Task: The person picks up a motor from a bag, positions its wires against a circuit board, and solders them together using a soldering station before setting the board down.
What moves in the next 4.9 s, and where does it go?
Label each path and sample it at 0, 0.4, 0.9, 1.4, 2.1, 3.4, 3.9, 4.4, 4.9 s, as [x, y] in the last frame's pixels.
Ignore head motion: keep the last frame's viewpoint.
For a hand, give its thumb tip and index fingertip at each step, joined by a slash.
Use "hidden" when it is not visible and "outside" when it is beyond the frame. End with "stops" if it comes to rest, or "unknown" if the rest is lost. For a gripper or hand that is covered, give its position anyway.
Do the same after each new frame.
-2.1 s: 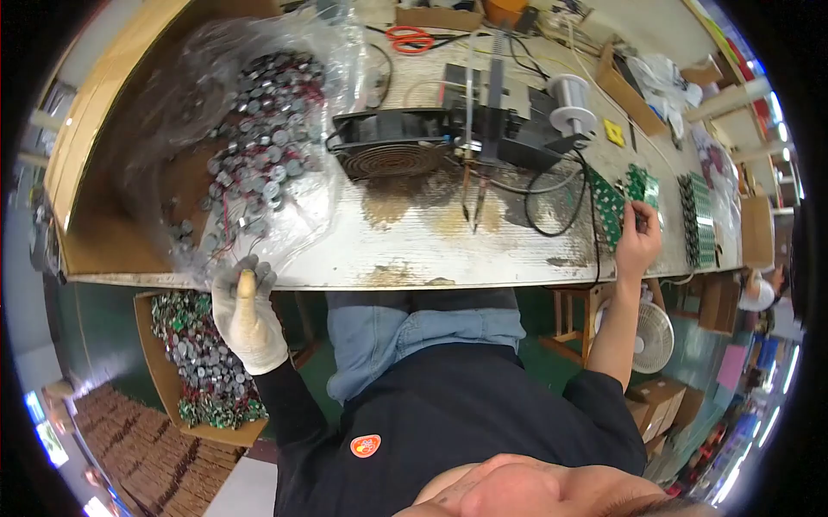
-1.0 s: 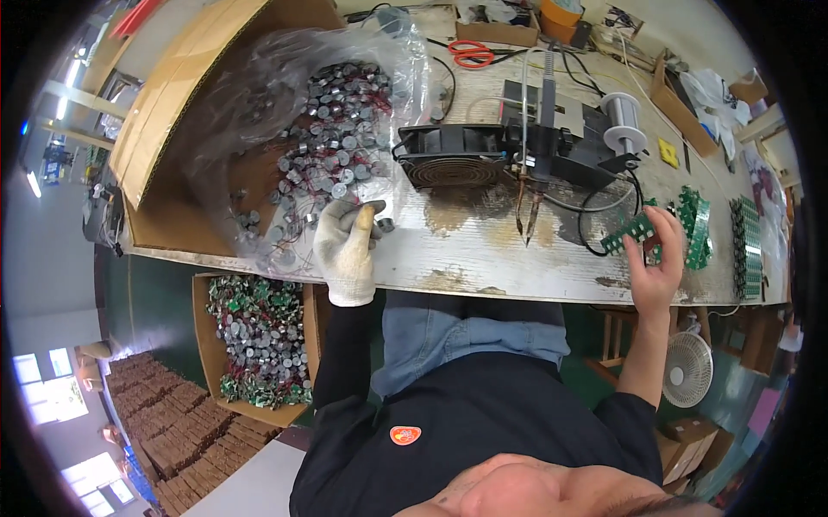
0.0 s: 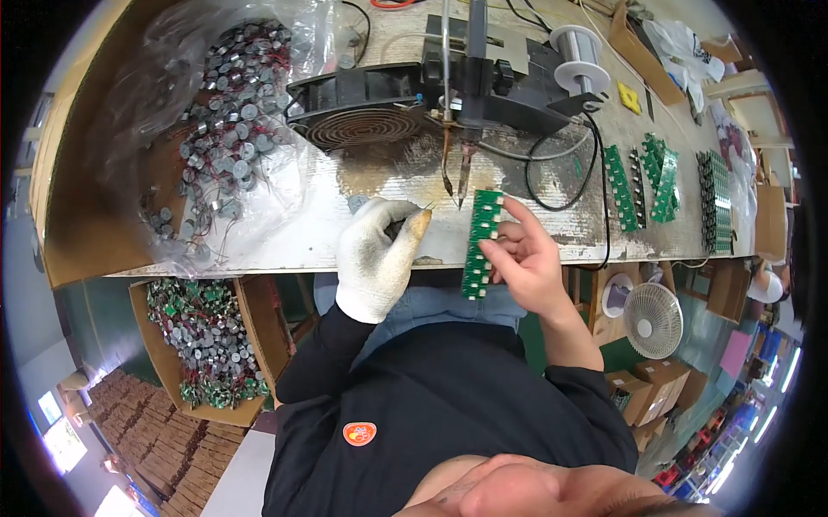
green circuit board strip: [481, 244] [468, 257] [465, 253] [462, 257] [466, 256] [486, 229] stops
small silver motor with wires: [357, 204] [378, 205] stops
small silver motor with wires: hidden hidden hidden hidden hidden [262, 219] [270, 229] [282, 242] [276, 242]
left hand: [423, 218]/[416, 218] [443, 219]/[445, 226] [440, 216]/[440, 222] [436, 220]/[435, 226] [443, 219]/[443, 225] [276, 212]/[251, 208] [276, 223]/[243, 220] [301, 227]/[280, 226] [294, 231]/[283, 230]
right hand: [488, 249]/[497, 200] [474, 263]/[480, 208] [472, 258]/[478, 206] [468, 264]/[475, 212] [472, 262]/[479, 212] [487, 241]/[499, 183] stops

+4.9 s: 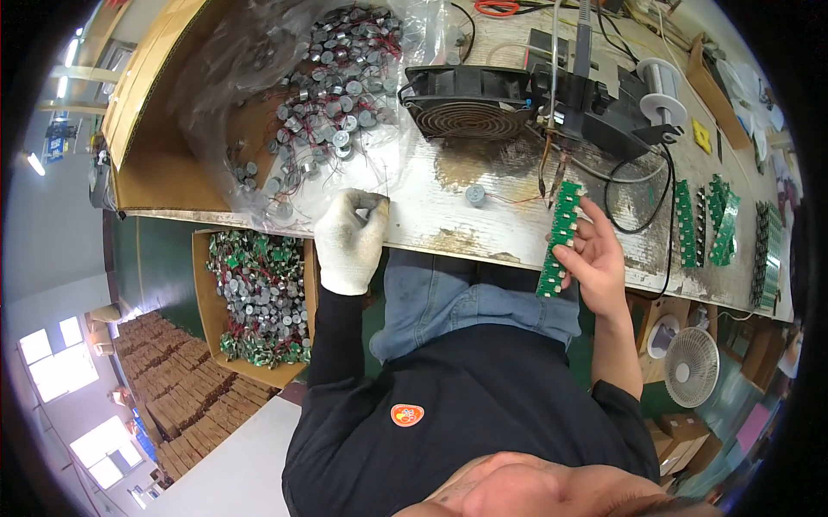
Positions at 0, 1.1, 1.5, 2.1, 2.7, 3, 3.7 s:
green circuit board strip: [560, 239] [545, 246] [542, 245] [552, 226] [548, 225] [548, 225] [540, 243]
left hand: [384, 206]/[373, 204] [497, 235]/[492, 232] [519, 238]/[515, 235] [520, 247]/[523, 235] [524, 251]/[523, 241] [525, 252]/[522, 244] [519, 227]/[513, 231]
right hand: [560, 251]/[575, 198] [542, 270]/[563, 207] [539, 266]/[557, 206] [549, 242]/[568, 190] [554, 236]/[563, 190] [553, 234]/[562, 190] [542, 261]/[558, 209]

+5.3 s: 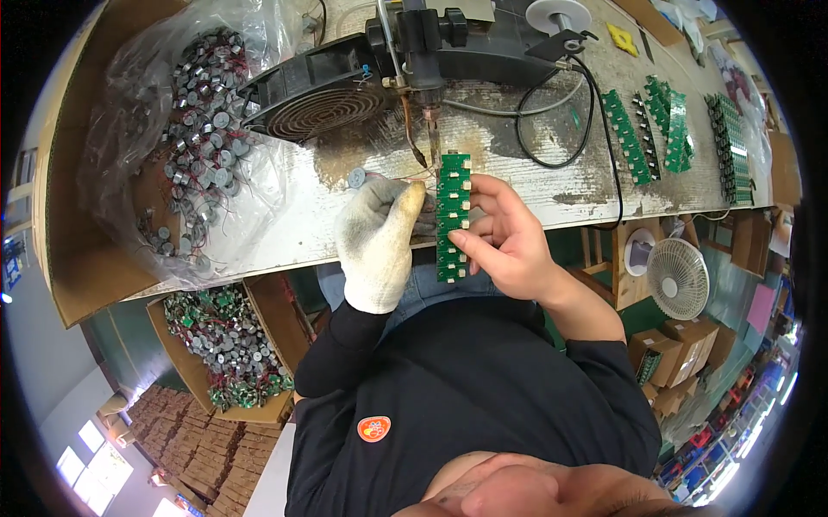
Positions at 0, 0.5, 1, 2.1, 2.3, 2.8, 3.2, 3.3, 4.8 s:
green circuit board strip: [453, 217] [455, 215] [479, 181] [472, 183] [468, 181] [454, 192] [454, 193] stops
left hand: [415, 187]/[417, 193] [419, 183]/[418, 191] [347, 211]/[313, 186] [235, 232]/[230, 223] [295, 223]/[297, 212] [411, 211]/[406, 206] [418, 203]/[416, 199] [412, 197]/[414, 195] [414, 189]/[418, 189]
right hand: [460, 237]/[461, 181] [460, 236]/[463, 182] [478, 197]/[487, 144] [473, 202]/[479, 145] [466, 210]/[476, 145] [459, 228]/[467, 156] [459, 228]/[464, 155] [459, 229]/[464, 156] [461, 235]/[464, 163]

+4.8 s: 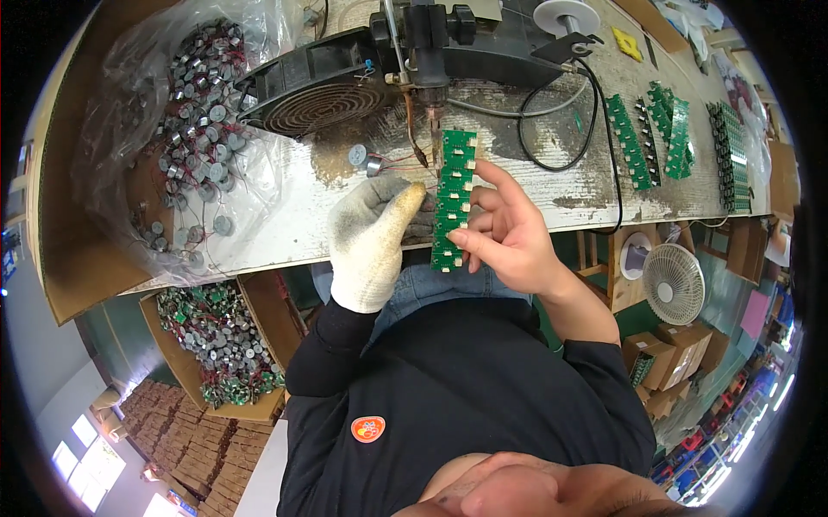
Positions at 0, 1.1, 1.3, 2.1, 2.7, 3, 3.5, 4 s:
green circuit board strip: [454, 200] [474, 184] [470, 184] [464, 183] [464, 179] [456, 182] [455, 179] [456, 173]
left hand: [412, 189]/[417, 189] [366, 215]/[337, 184] [205, 230]/[192, 230] [169, 193]/[167, 187] [286, 204]/[290, 191] [399, 211]/[400, 207] [413, 203]/[417, 201] [414, 192]/[418, 191]
right hand: [459, 237]/[464, 164] [476, 215]/[488, 150] [475, 211]/[484, 147] [468, 211]/[476, 146] [460, 226]/[480, 146] [459, 238]/[472, 147] [461, 236]/[470, 151] [460, 231]/[471, 142]

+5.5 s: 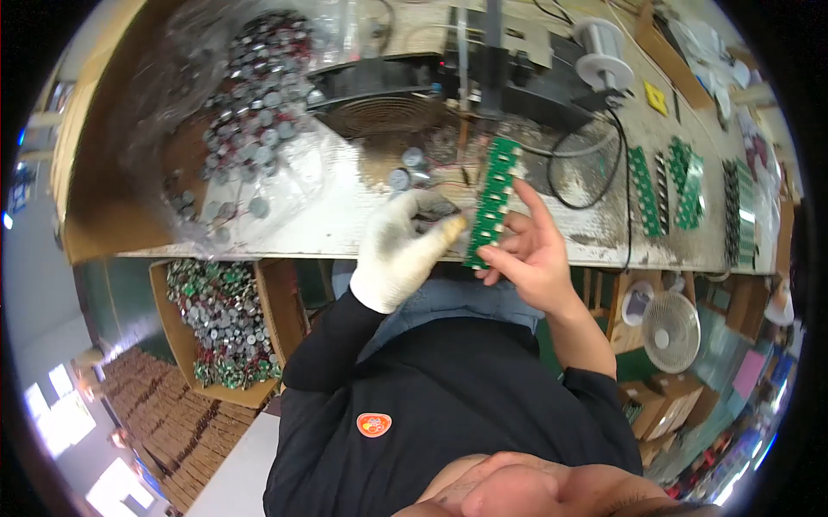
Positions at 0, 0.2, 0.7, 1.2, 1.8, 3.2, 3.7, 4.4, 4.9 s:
green circuit board strip: [493, 203] [506, 197] [505, 188] [506, 193] [501, 194] [499, 183] [497, 190] [496, 192] [499, 184]
small silver motor with wires: [413, 158] [426, 157] [422, 154] [422, 154] [422, 154] [438, 148] stops
small silver motor with wires: [400, 178] [409, 167] [409, 159] stops
small silver motor with wires: hidden hidden [391, 184] [391, 184] [391, 184] [409, 166] stops
small silver motor with wires: [259, 207] [259, 207] [259, 207] hidden hidden [401, 184] stops
left hand: [452, 224]/[445, 209] [421, 237]/[401, 192] [254, 214]/[244, 200] [288, 205]/[277, 201] [399, 210]/[399, 195] [459, 205]/[461, 207] stops
right hand: [487, 253]/[509, 179] [500, 243]/[524, 177] [499, 232]/[520, 170] [499, 235]/[521, 173] [494, 240]/[515, 176] stops

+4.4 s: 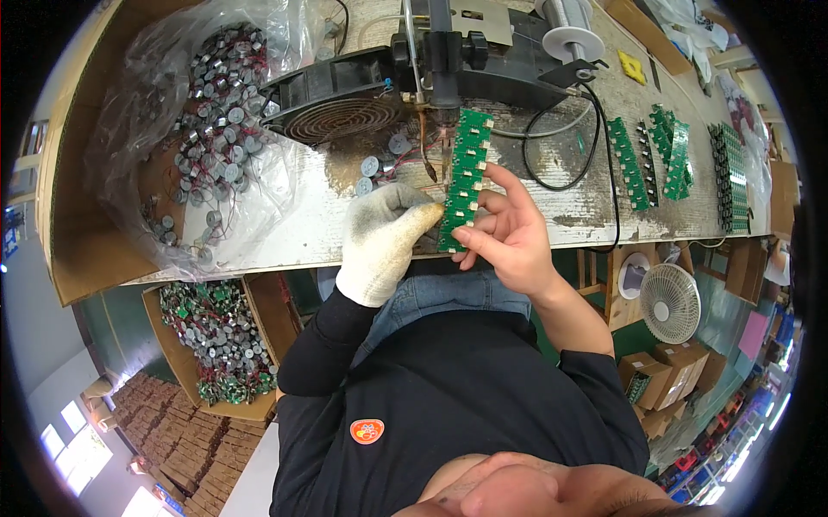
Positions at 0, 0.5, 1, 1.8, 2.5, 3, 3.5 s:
green circuit board strip: [464, 181] [466, 173] [465, 177] [483, 163] stops
left hand: [432, 206]/[433, 209] [430, 200]/[434, 204] [430, 201]/[435, 207] [276, 200]/[262, 194] [219, 203]/[194, 200] [245, 185]/[225, 188] [278, 223]/[268, 219]
right hand: [463, 234]/[476, 164] [463, 227]/[478, 157] [463, 228]/[477, 160] [479, 208]/[493, 150] stops

